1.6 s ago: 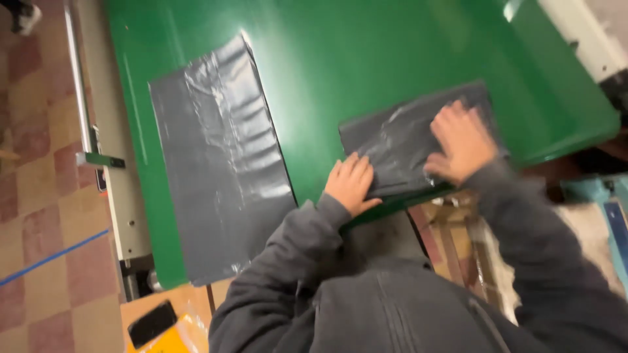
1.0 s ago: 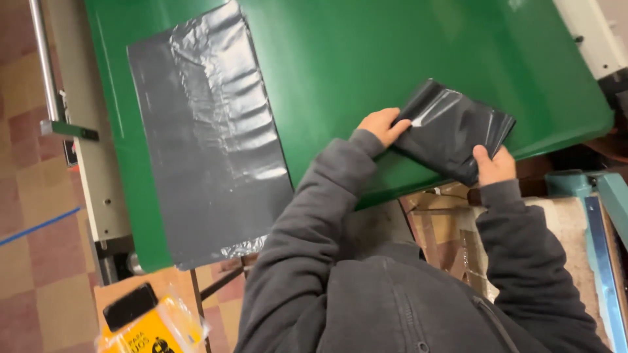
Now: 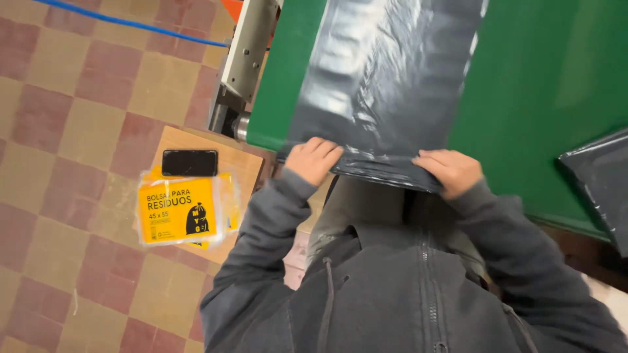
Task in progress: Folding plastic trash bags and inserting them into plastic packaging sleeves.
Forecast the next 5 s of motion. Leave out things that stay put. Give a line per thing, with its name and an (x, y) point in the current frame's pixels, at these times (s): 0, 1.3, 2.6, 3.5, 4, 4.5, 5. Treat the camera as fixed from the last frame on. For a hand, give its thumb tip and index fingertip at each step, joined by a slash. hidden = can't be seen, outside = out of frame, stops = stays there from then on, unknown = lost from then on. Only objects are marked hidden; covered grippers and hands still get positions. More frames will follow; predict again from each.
stack of black trash bags: (388, 78) (377, 101) (455, 130) (426, 151) (427, 160) (429, 168) (429, 174)
yellow printed packaging sleeve: (179, 210) (179, 210) (179, 210) (179, 210) (174, 225) (172, 200) (369, 97)
left hand: (325, 169)/(338, 151) (323, 113)/(312, 105) (404, 107)/(405, 143) (393, 137)/(389, 124) (219, 222)/(209, 222) (199, 201)/(202, 197) (381, 141)/(377, 139)
right hand: (434, 176)/(421, 161) (434, 95)/(429, 79) (440, 191)/(433, 188) (458, 134)/(460, 123) unknown

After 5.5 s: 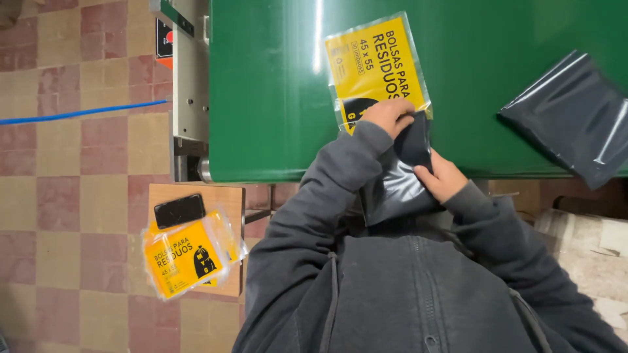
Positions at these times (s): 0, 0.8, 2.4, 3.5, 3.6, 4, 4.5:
stack of black trash bags: (571, 118) (571, 118) hidden (569, 132) (579, 146) (574, 173) (551, 166)
stack of black trash bags: (400, 175) (410, 134) hidden hidden hidden hidden hidden
yellow printed packaging sleeve: (378, 78) (362, 109) (512, 79) stops
yellow printed packaging sleeve: (184, 258) (184, 258) (188, 226) (445, 73) (483, 52) (520, 52) (528, 51)
left hand: (412, 120)/(410, 111) (386, 124)/(403, 93) (221, 215)/(215, 219) (494, 97)/(494, 95) (513, 100)/(508, 100) (538, 105)/(532, 104) (545, 112)/(546, 87)
right hand: (415, 167)/(417, 143) (425, 128)/(420, 116) unknown

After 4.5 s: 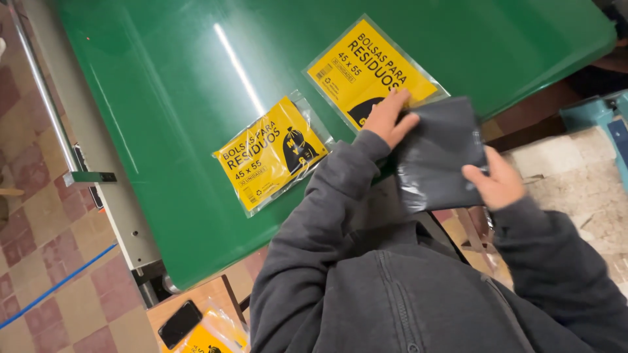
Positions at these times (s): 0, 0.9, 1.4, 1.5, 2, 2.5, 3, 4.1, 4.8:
stack of black trash bags: (442, 154) (419, 151) (457, 91) (553, 63) (576, 191) (556, 272) (524, 313) (562, 290) hidden
yellow printed packaging sleeve: (371, 76) (363, 83) (419, 69) (470, 92) (546, 236) (599, 316) (565, 287) (608, 318) (546, 193)
left hand: (412, 114)/(404, 95) (405, 86)/(422, 67) (433, 84)/(447, 64) (460, 79)/(472, 49) (517, 192)/(544, 144) (517, 241)/(530, 237) (515, 332)/(516, 276) (529, 261)/(552, 259) (569, 138)/(557, 120)
right hand: (466, 171)/(466, 152) (438, 138)/(443, 122) (491, 98)/(512, 62) (585, 129)/outside (614, 254)/outside (580, 308)/(620, 306) (540, 341)/(566, 310) outside (618, 209)/outside

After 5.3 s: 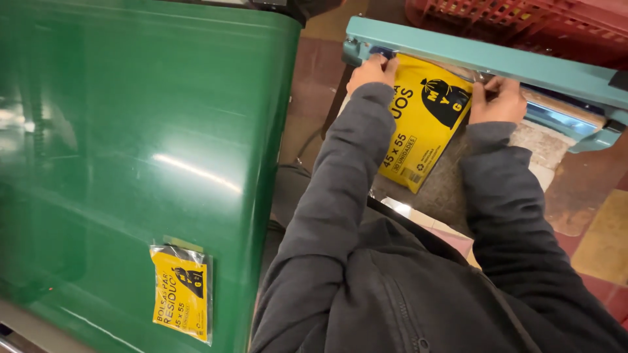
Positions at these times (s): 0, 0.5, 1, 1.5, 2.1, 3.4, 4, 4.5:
yellow printed packaging sleeve: (181, 291) (181, 291) (181, 291) (196, 273) (310, 340) (569, 126) (546, 128) (541, 125)
yellow printed packaging sleeve: (424, 123) (427, 118) (362, 142) (427, 107) (427, 107) (425, 103) (432, 101) (426, 94)
left hand: (397, 61)/(385, 62) (403, 58)/(389, 60) (193, 255)/(187, 246) (171, 238)/(170, 236) (260, 290)/(257, 286) (484, 84)/(451, 41) (484, 122)/(465, 73) (513, 142)/(507, 89)
right hand: (478, 85)/(491, 89) (477, 97)/(482, 79) (378, 132)/(378, 114) (446, 92)/(453, 95) (442, 283)/(435, 195) (505, 145)/(542, 99) (514, 143)/(554, 98) (600, 89)/outside

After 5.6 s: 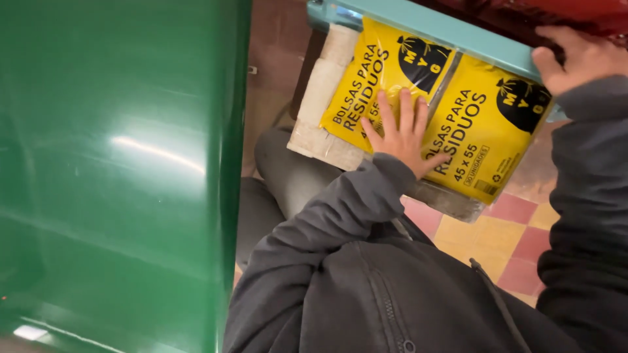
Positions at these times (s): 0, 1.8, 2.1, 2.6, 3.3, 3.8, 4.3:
yellow printed packaging sleeve: (486, 127) (482, 115) (482, 115) (482, 115) (510, 137) (404, 128) hidden
yellow printed packaging sleeve: (385, 86) (386, 61) (388, 68) (396, 89) (398, 118) (373, 89) hidden
left hand: (445, 155)/(420, 96) (422, 116)/(387, 61) (418, 116)/(380, 63) (391, 74)/(347, 44) (365, 107)/(362, 101) (375, 129)/(359, 103) (323, 226)/(290, 196)
right hand: (536, 57)/(547, 31) (552, 44)/(559, 33) (552, 49)/(554, 33) (548, 45)/(560, 26) (540, 135)/(548, 122) (432, 121)/(445, 93) (465, 75)/(463, 56)

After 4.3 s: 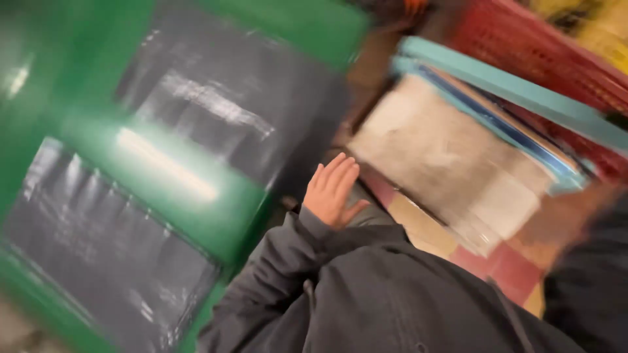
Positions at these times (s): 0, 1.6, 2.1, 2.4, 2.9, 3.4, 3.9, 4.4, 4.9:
stack of black trash bags: (231, 103) (375, 198) (303, 202) (271, 199) (282, 177) (279, 196) (299, 176) (309, 173) (292, 226)
stack of black trash bags: (108, 250) (108, 250) (108, 250) (108, 250) (108, 250) (108, 250) (108, 250) (108, 250) outside
left hand: (367, 201)/(353, 162) (376, 184)/(369, 170) (289, 221)/(288, 219) (217, 213)/(218, 207) (226, 193)/(213, 187) (312, 242)/(275, 211) (264, 172)/(291, 193) (293, 169)/(281, 173) (251, 325)/(215, 306)

